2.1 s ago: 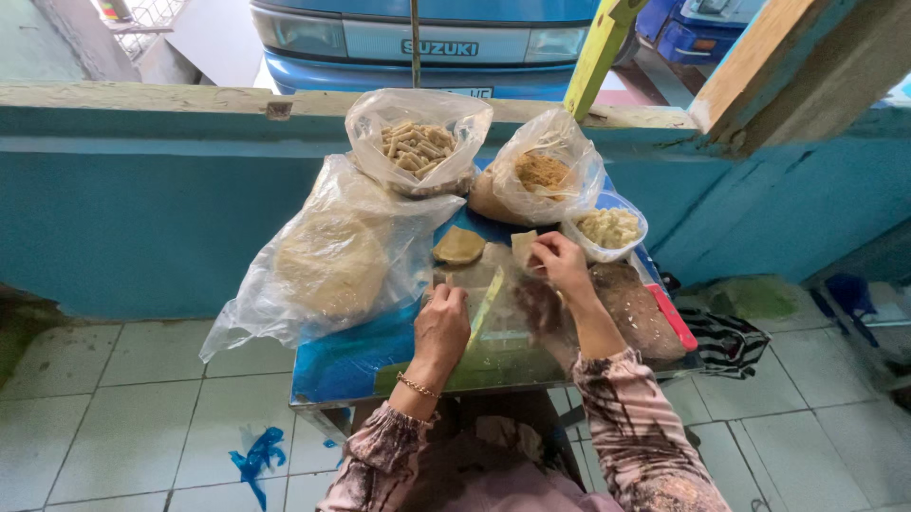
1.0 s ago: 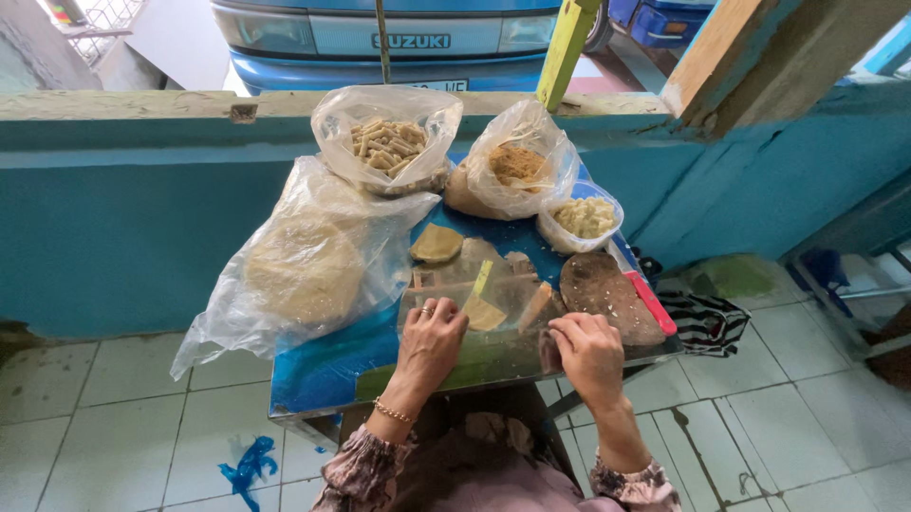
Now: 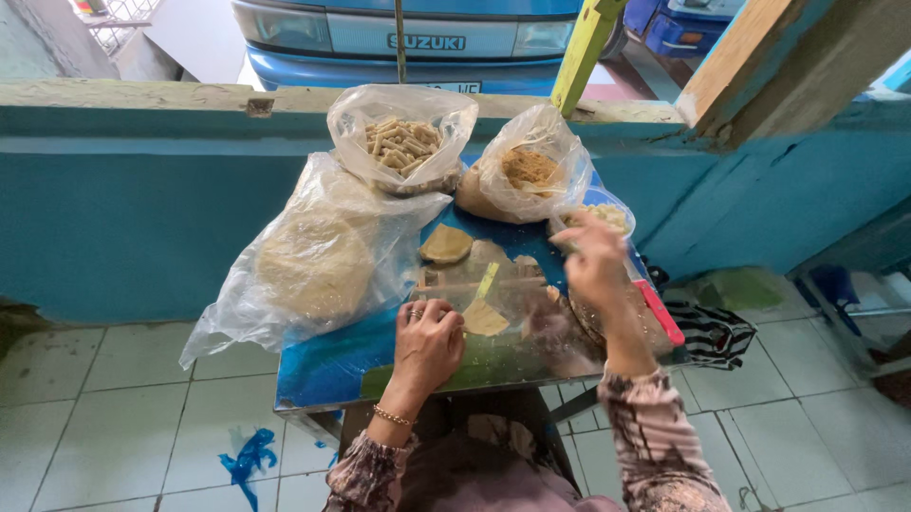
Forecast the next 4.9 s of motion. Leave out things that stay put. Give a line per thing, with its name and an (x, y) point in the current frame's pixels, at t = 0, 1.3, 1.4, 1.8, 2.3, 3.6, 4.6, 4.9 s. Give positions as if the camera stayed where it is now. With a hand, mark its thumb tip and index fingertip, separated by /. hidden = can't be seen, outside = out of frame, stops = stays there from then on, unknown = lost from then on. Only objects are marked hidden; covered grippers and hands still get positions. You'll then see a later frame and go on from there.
small cream-colored scoop: (538, 186) (536, 187) (536, 184) (553, 177) (496, 301) (528, 181) stops
left hand: (459, 328)/(459, 324) (470, 341)/(466, 338) (474, 342)/(469, 339) (477, 341)/(475, 333) (470, 329)/(477, 309) (464, 326)/(452, 328) (463, 320)/(455, 315) (472, 324)/(471, 309)
right hand: (576, 253)/(557, 237) (538, 188)/(547, 178) (539, 192)/(550, 183) (566, 174)/(564, 178) (518, 299)/(518, 295) (525, 244)/(523, 243) (493, 319)/(497, 307) (487, 326)/(490, 309)

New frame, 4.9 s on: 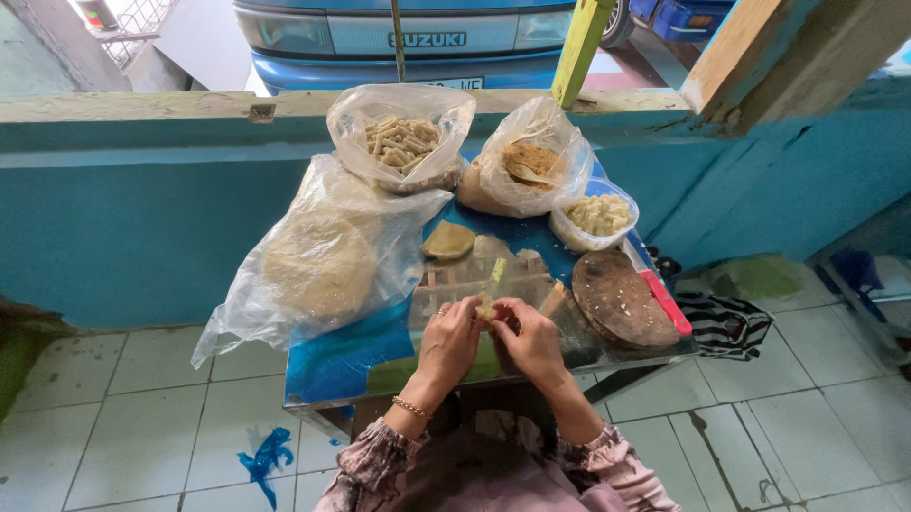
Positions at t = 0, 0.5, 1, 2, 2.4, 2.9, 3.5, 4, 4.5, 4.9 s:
left hand: (479, 320)/(477, 305) (477, 323)/(476, 322) (479, 307)/(474, 306) (480, 321)/(485, 320) (481, 314)/(480, 316) (470, 314)/(478, 305) (459, 306)/(464, 297) (462, 295)/(471, 288) (461, 229)/(470, 228) (464, 240)/(469, 240)
right hand: (494, 322)/(496, 304) (488, 327)/(487, 315) (488, 315)/(490, 308) (489, 318)/(497, 313) (493, 318)/(494, 314) (496, 329)/(492, 307) (456, 150)/(452, 131) (462, 225)/(461, 225) (469, 230)/(471, 225) (478, 245)/(475, 239)

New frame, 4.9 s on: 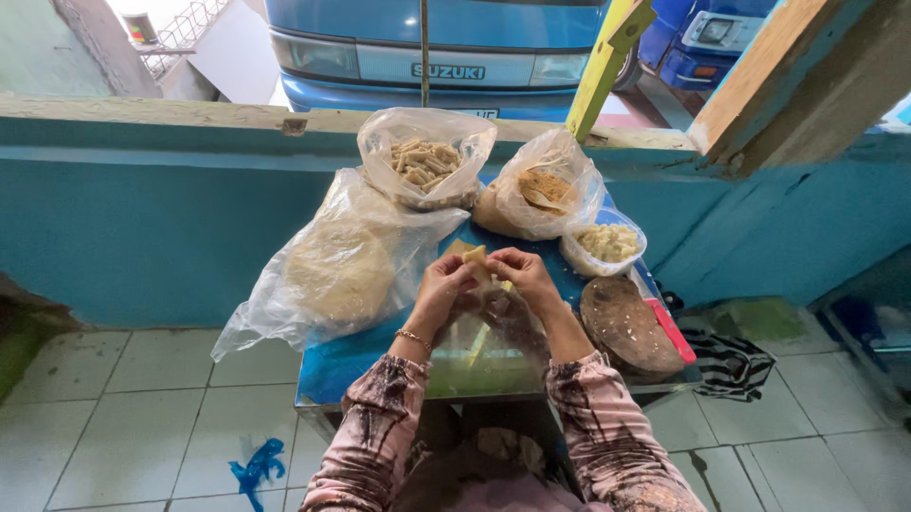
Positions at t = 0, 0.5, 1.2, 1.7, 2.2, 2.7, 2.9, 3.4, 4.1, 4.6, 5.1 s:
thin pale pastry wrapper: hidden hidden hidden (495, 253) (493, 298) stops
thin pale pastry wrapper: (474, 259) (475, 262) (480, 271) (469, 256) (464, 259) (477, 274) (476, 273) (491, 293) (460, 268) (464, 274) (465, 274)
left hand: (473, 260)/(478, 260) (472, 263)/(473, 263) (474, 269)/(471, 270) (458, 255)/(458, 255) (459, 253)/(460, 254) (483, 270)/(481, 268) (485, 273)/(483, 274) (491, 283)/(488, 285) (457, 254)/(455, 257) (466, 263)/(465, 261) (468, 262)/(468, 262)
right hand: (487, 266)/(484, 260) (486, 267)/(483, 261) (494, 259)/(487, 262) (521, 236)/(520, 236) (502, 315)/(498, 297) (514, 286)/(516, 275) (487, 286)/(490, 278) (521, 291)/(507, 285) (498, 332)/(496, 303) (519, 322)/(514, 298) (520, 314)/(523, 308)

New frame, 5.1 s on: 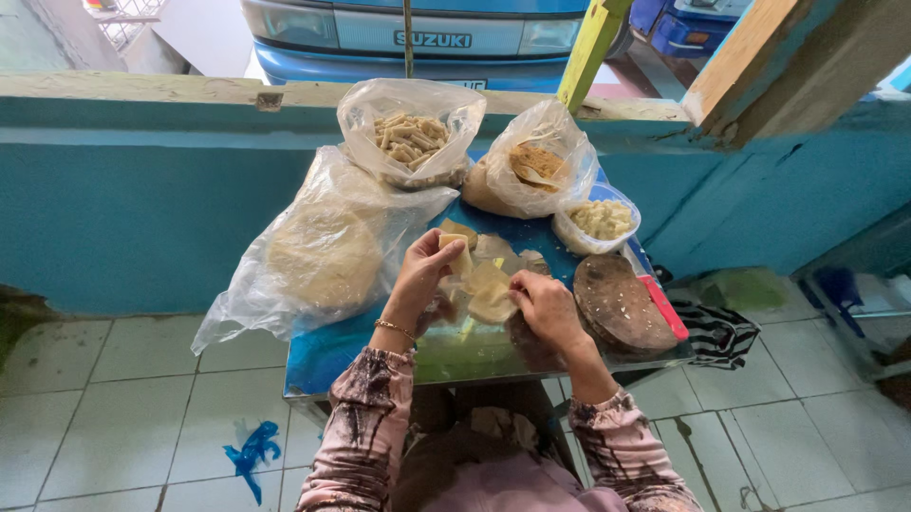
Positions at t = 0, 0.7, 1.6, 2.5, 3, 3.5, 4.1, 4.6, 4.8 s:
thin pale pastry wrapper: hidden hidden (493, 268) (494, 326) stops
thin pale pastry wrapper: hidden hidden hidden hidden (498, 274) (497, 302) (497, 339) hidden hidden
thin pale pastry wrapper: (455, 255) (456, 253) (476, 264) (475, 265) (480, 275) (469, 265) (487, 286) (508, 338) (501, 352)
left hand: (458, 242)/(458, 242) (459, 243)/(459, 242) (464, 253)/(463, 253) (470, 260)/(469, 261) (480, 269)/(478, 271) (460, 250)/(460, 252) (474, 276)/(472, 277) (491, 346)/(487, 351) (484, 368)/(473, 370)
right hand: (512, 293)/(514, 287) (492, 290)/(495, 286) (527, 265)/(523, 261) (510, 312)/(508, 299) (510, 284)/(504, 278) (524, 328)/(521, 315) (518, 323)/(513, 308) (523, 327)/(526, 304) (512, 342)/(512, 327)

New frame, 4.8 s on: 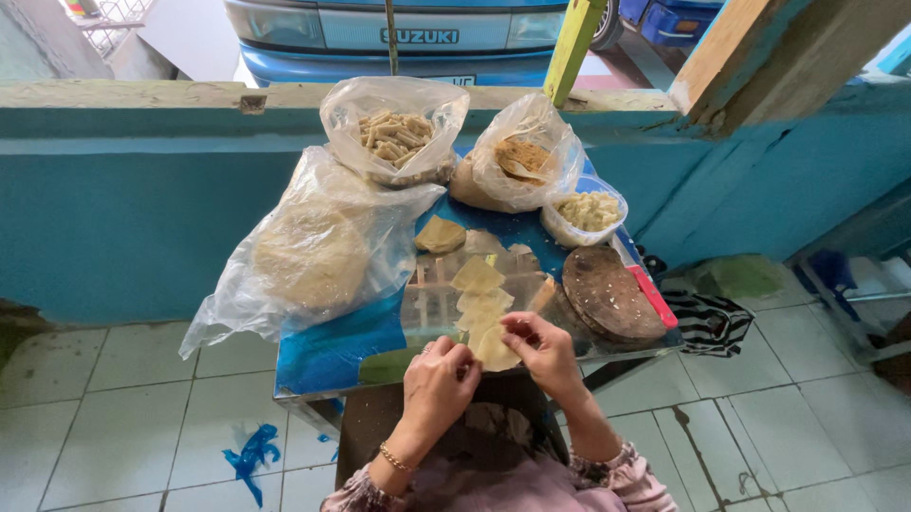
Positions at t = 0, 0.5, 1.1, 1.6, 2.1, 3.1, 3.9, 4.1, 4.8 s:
left hand: (479, 363)/(467, 365) (484, 363)/(483, 351) (479, 366)/(481, 357) stops
right hand: (506, 336)/(505, 321) (499, 338)/(497, 331) (500, 325)/(499, 307) (582, 241)/(582, 234) (575, 237)/(586, 211) (515, 301)/(477, 280) (522, 351)/(486, 333) (529, 339)/(483, 335) (515, 257)/(489, 237)

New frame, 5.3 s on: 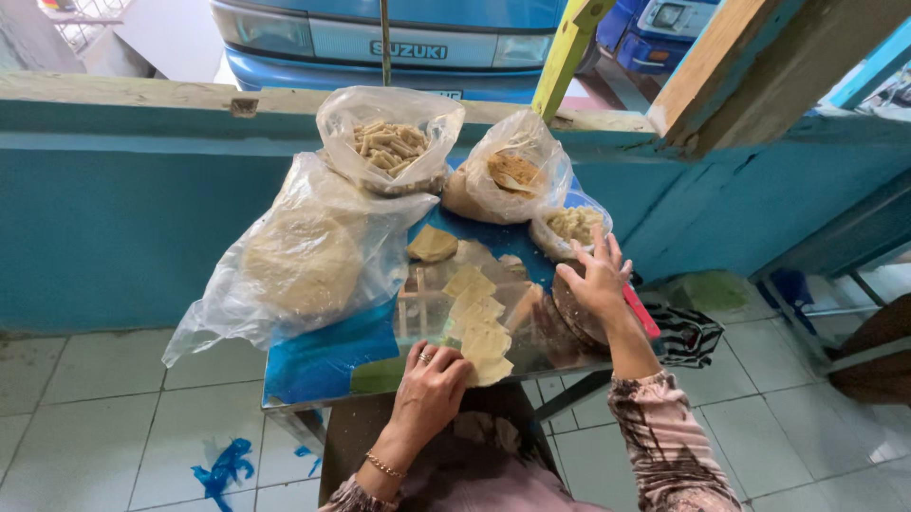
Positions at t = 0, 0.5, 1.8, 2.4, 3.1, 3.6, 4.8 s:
small cream-colored scoop: (510, 183) (510, 183) (510, 183) (525, 194) (491, 355) (491, 359) hidden
left hand: (462, 376)/(466, 369) (465, 378)/(467, 370) (460, 397)/(463, 386) (457, 374)/(458, 367) (463, 377)/(465, 353) (473, 392)/(478, 367) (460, 387)/(458, 385)
right hand: (559, 272)/(571, 246) (594, 267)/(584, 239) (520, 171)/(521, 173) (549, 202)/(546, 207) (514, 345)/(515, 341) (518, 366)/(507, 352) (513, 368)/(516, 362)

